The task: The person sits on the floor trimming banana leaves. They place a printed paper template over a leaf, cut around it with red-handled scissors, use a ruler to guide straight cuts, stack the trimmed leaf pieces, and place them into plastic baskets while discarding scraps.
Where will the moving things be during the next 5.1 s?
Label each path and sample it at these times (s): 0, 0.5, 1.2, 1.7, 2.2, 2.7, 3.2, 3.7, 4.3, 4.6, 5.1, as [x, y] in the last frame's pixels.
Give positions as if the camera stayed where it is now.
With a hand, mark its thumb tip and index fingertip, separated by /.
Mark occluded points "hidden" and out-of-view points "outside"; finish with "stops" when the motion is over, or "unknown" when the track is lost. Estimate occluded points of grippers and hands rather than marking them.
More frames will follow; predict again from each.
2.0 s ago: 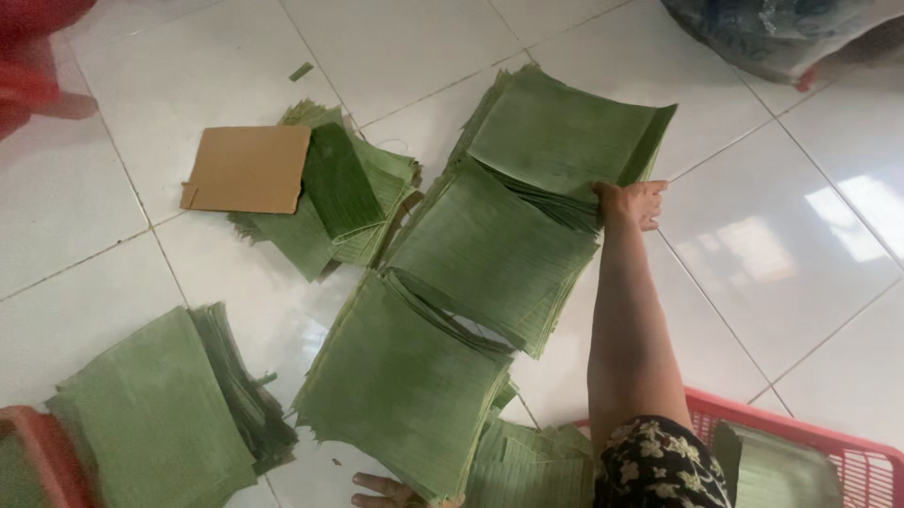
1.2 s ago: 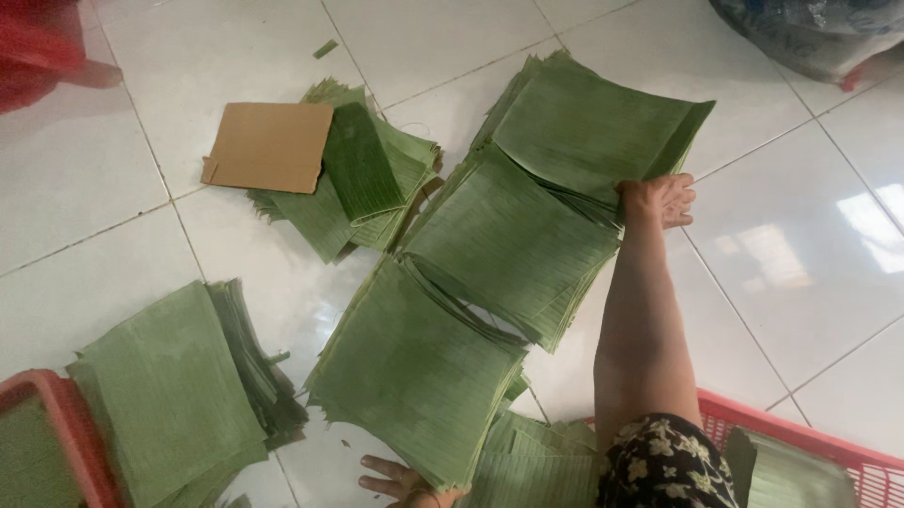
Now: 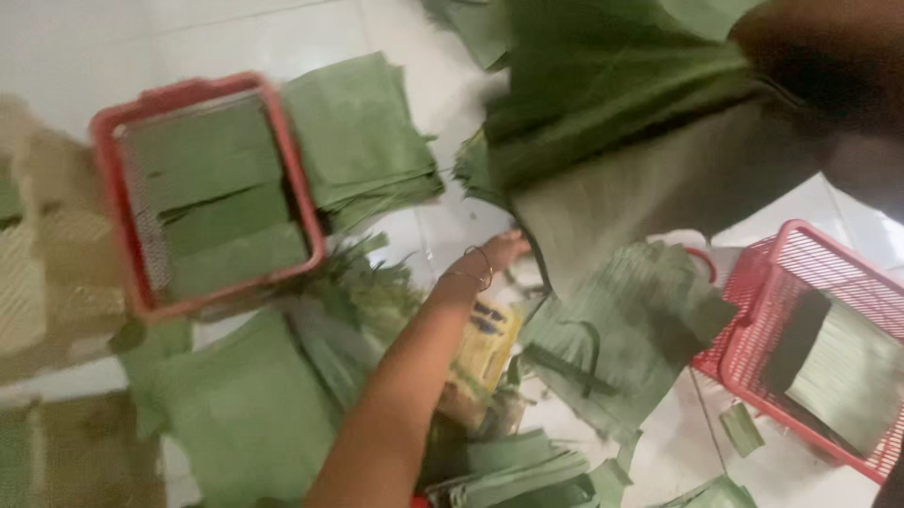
stack of banana leaf sheets: [636, 134] [309, 400] [291, 372] [295, 368] [302, 355] [322, 364] [306, 380] [309, 382] [323, 385] [328, 383] [341, 385]
left hand: [545, 233]/[504, 222] [172, 390]/[273, 354] [261, 411]/[249, 374] [250, 410]/[251, 388] [306, 426]/[296, 403] [294, 426]/[286, 407] [291, 437]/[281, 411] [288, 438]/[245, 427] [295, 422]/[255, 404] [297, 417]/[278, 403] [292, 371]/[292, 338]
right hand: [743, 159]/[698, 102] [304, 321]/[260, 288] [335, 355]/[328, 290] [363, 376]/[364, 346] [362, 400]/[370, 348] [348, 399]/[355, 374] [371, 399]/[376, 351] [371, 400]/[384, 357] [353, 384]/[380, 340] [356, 387]/[382, 346] [337, 444]/[356, 424]

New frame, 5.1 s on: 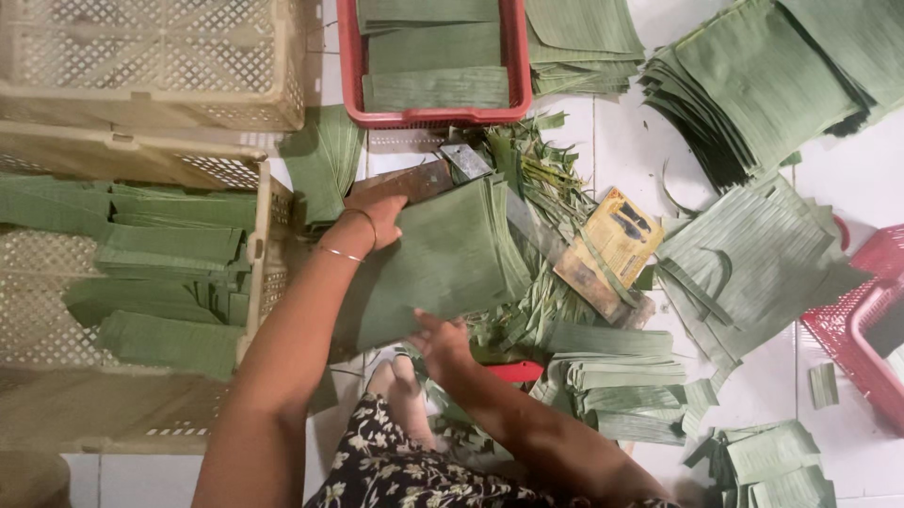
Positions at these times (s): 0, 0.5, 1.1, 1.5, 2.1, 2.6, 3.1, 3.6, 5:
stack of banana leaf sheets: [431, 265] [408, 253] [411, 255] [415, 255] [408, 253] [396, 265] [402, 257] stops
yellow printed paper template: [609, 254] [609, 254] [609, 254] [611, 250] [609, 248] [498, 225] [422, 257] stops
long metal ruler: [541, 236] [541, 236] [541, 236] [541, 236] [541, 236] [541, 236] [541, 236] [541, 236] [561, 192]
left hand: [398, 235]/[402, 205] [333, 265]/[312, 255] [358, 280]/[337, 266] [360, 274]/[346, 267] [353, 280]/[339, 275] [350, 283]/[335, 278] [351, 282]/[340, 278] [445, 293]/[427, 225] [442, 286]/[429, 216]
right hand: [421, 314]/[433, 305] [431, 280]/[427, 263] [438, 261]/[402, 218] [590, 248]/[634, 215] [631, 231]/[658, 233] [541, 201]/[549, 198] [447, 227]/[466, 224] [445, 224]/[468, 223] [587, 257]/[597, 236]

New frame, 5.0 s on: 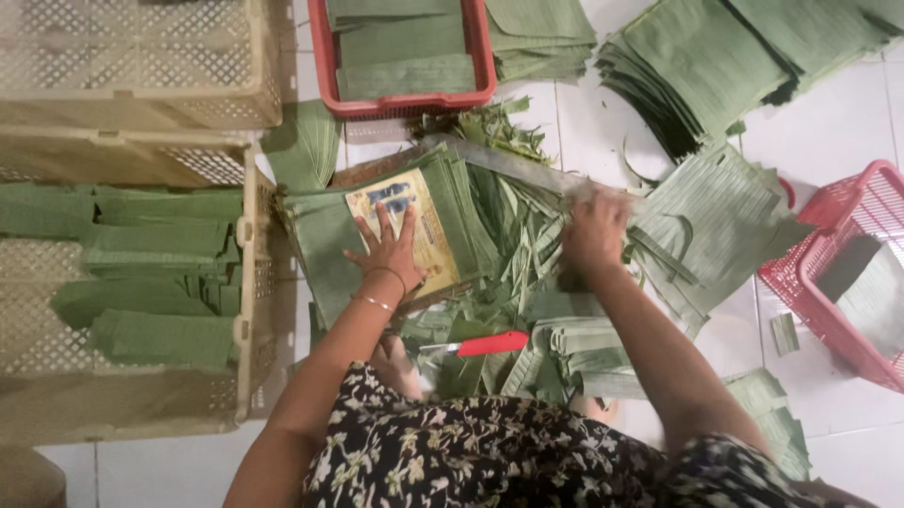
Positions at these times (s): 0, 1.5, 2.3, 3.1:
red-handled knife: [479, 344] [436, 200] [438, 207] [472, 291]
right hand: [564, 235]/[572, 215] [431, 225]/[446, 215] [438, 230]/[445, 218] [470, 311]/[479, 306]

